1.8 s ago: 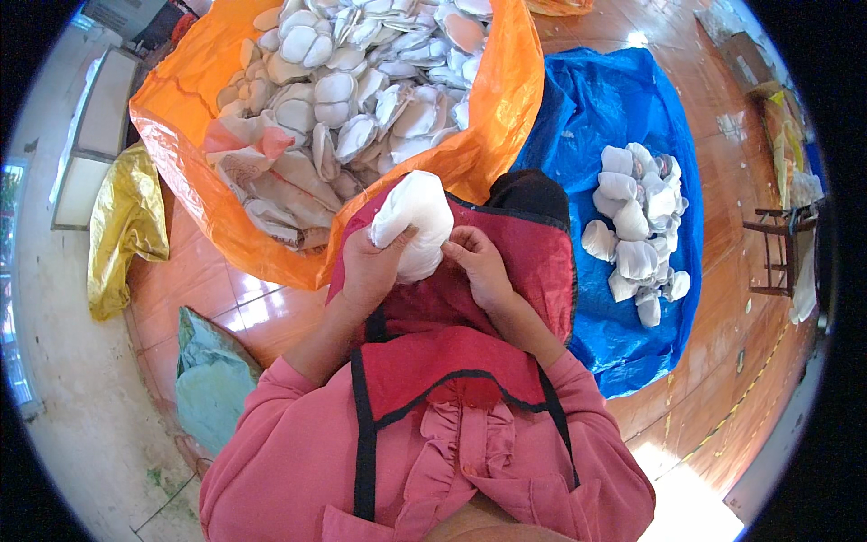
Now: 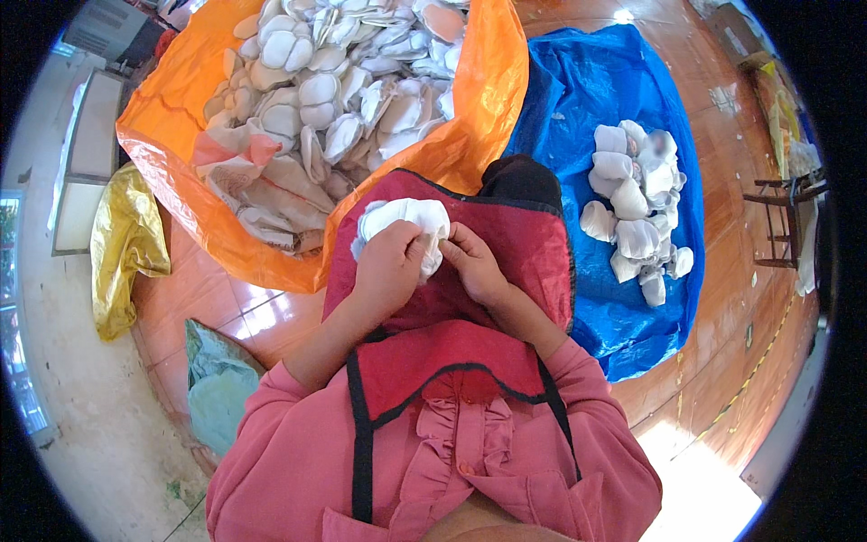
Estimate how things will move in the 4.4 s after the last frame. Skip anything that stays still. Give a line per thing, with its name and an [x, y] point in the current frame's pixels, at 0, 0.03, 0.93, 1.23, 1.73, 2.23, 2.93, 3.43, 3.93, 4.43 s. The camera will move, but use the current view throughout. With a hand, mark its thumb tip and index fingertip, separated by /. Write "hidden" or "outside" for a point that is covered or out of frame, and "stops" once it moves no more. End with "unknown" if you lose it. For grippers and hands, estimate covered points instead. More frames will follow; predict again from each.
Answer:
white plush doll cover with gray-haired face: [405, 228] [405, 228] [392, 227] [394, 231] [402, 235] [408, 235] [394, 225] [429, 243] [433, 250] [427, 258]
left hand: [423, 240]/[416, 237] [421, 239]/[416, 238] [421, 245]/[418, 245] [412, 240]/[414, 233] [396, 218]/[392, 195] [399, 215]/[394, 197] [388, 215]/[394, 208] [419, 242]/[408, 217] [422, 236]/[418, 215] [423, 256]/[419, 222]
right hand: [437, 244]/[430, 240] [437, 244]/[430, 239] [435, 248]/[432, 243] [426, 255]/[423, 252] [433, 251]/[435, 253] [432, 235]/[438, 216] [432, 263]/[419, 256] [447, 239]/[440, 220] [446, 237]/[435, 223] [432, 234]/[420, 215]

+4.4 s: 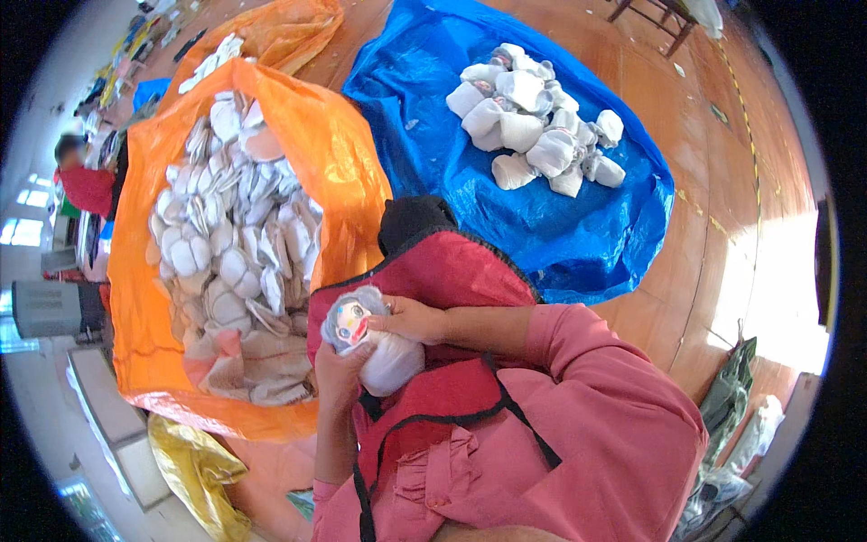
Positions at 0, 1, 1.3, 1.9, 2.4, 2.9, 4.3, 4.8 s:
white plush doll cover with gray-haired face: [375, 343] [355, 365] [351, 337] [534, 252] [552, 115] hidden hidden hidden
left hand: [370, 344]/[351, 321] [355, 366]/[331, 340] [325, 345]/[304, 316] [357, 329]/[357, 318] [367, 329]/[367, 317] [324, 405]/[332, 368] outside outside
right hand: [364, 323]/[349, 314] [357, 320]/[350, 323] [370, 350]/[346, 323] [537, 249]/[541, 238] [540, 171]/[544, 162] [402, 241]/[395, 234] [400, 249]/[394, 251] [403, 250]/[396, 251]

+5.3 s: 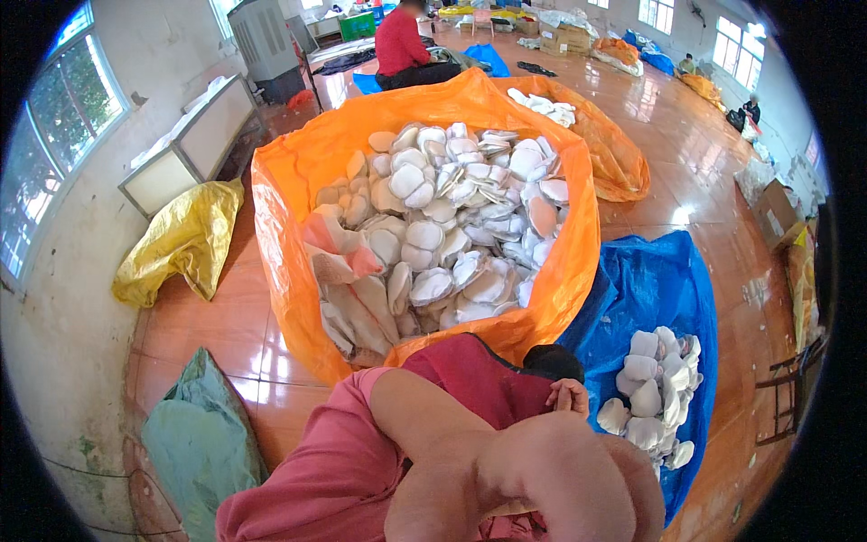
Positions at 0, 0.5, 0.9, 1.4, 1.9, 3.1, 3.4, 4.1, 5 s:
left hand: outside outside outside outside [532, 413]/[515, 411] [455, 403]/[461, 389] [416, 419]/[435, 399] unknown

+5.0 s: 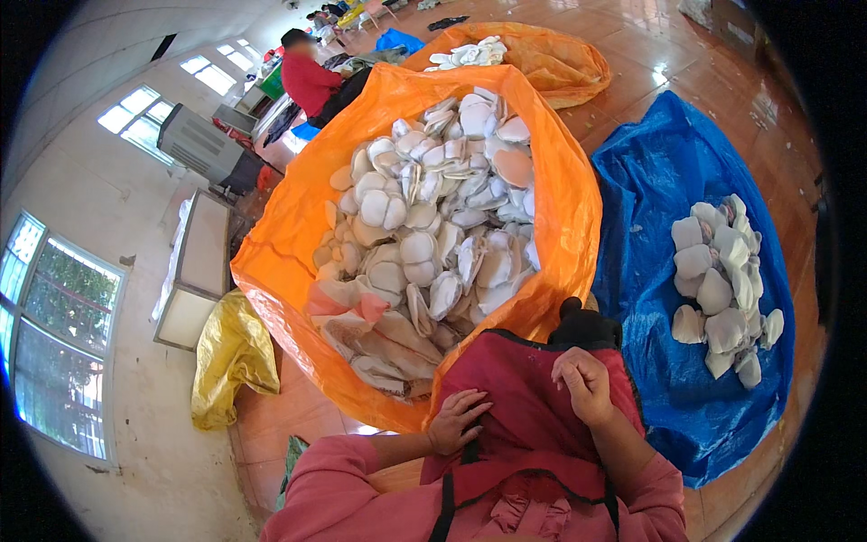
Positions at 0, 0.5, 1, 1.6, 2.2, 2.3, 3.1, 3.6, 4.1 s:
flat white inside-out plush cover: [419, 309] [419, 309] [419, 309] [419, 309] [419, 309] [419, 309] [411, 302] [416, 288] [494, 307]
left hand: [479, 427]/[489, 404] [479, 428]/[489, 404] [479, 428]/[490, 405] [491, 427]/[500, 401] [462, 374]/[456, 370] [462, 366]/[456, 363] [406, 309]/[405, 313] [392, 311]/[401, 303] [457, 330]/[462, 315]
right hand: [565, 365]/[559, 379] [566, 365]/[560, 379] [567, 364]/[561, 378] [582, 356]/[574, 373] [590, 351]/[583, 366] [591, 351]/[583, 366] [600, 346]/[590, 362] [536, 325]/[531, 309] [538, 313]/[535, 285]

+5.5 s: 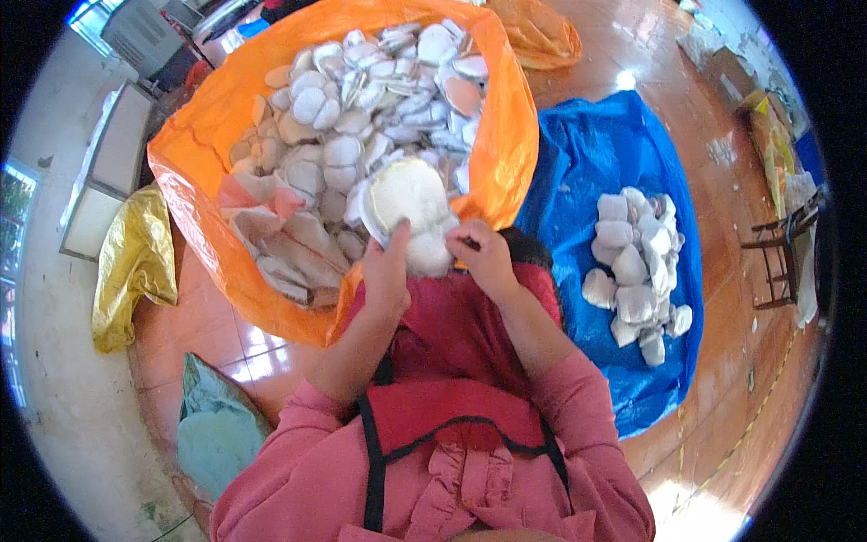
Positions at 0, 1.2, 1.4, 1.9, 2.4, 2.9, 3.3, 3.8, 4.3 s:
flat white inside-out plush cover: [408, 213] [409, 213] [405, 210] [425, 214] [413, 214] [408, 216] [414, 218] [409, 209] [430, 232]
left hand: [401, 226]/[400, 217] [404, 226]/[404, 219] [401, 224]/[398, 217] [423, 237]/[413, 223] [404, 228]/[402, 220] [396, 227]/[395, 221] [402, 230]/[399, 223] [381, 221]/[385, 212] [396, 234]/[420, 228]
right hand: [450, 247]/[450, 244] [443, 253]/[442, 246] [444, 250]/[442, 242] [445, 253]/[446, 253] [432, 278]/[431, 251] [439, 265]/[445, 247] [433, 278]/[435, 262] [485, 231]/[480, 218] [481, 234]/[474, 220]

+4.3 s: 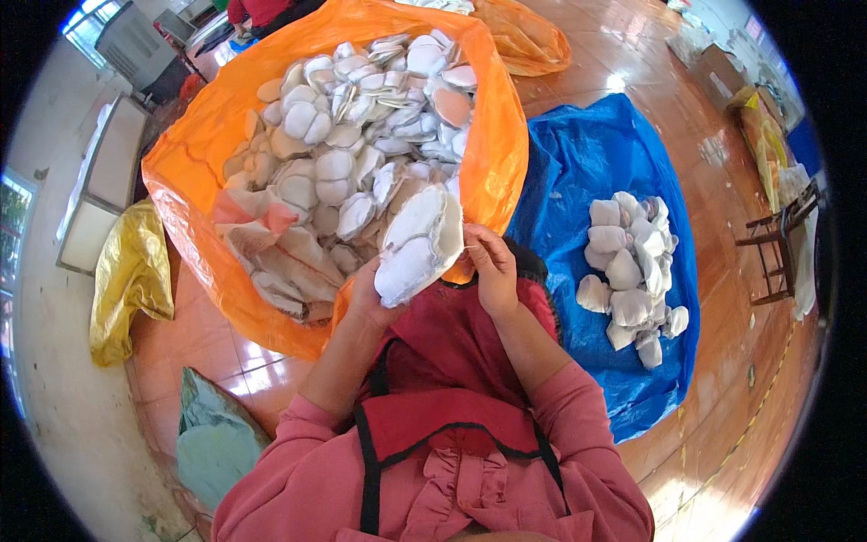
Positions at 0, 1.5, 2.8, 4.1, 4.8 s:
flat white inside-out plush cover: [419, 244] [436, 244] [412, 256] [461, 250] [446, 240]
left hand: [386, 247]/[410, 240] [420, 256]/[397, 231] [386, 248]/[368, 226] [426, 283]/[430, 269] [427, 266]/[411, 236]
right hand: [469, 245]/[462, 231] [472, 225]/[460, 235] [456, 242]/[444, 244] [476, 230]/[457, 223] [474, 230]/[459, 222]

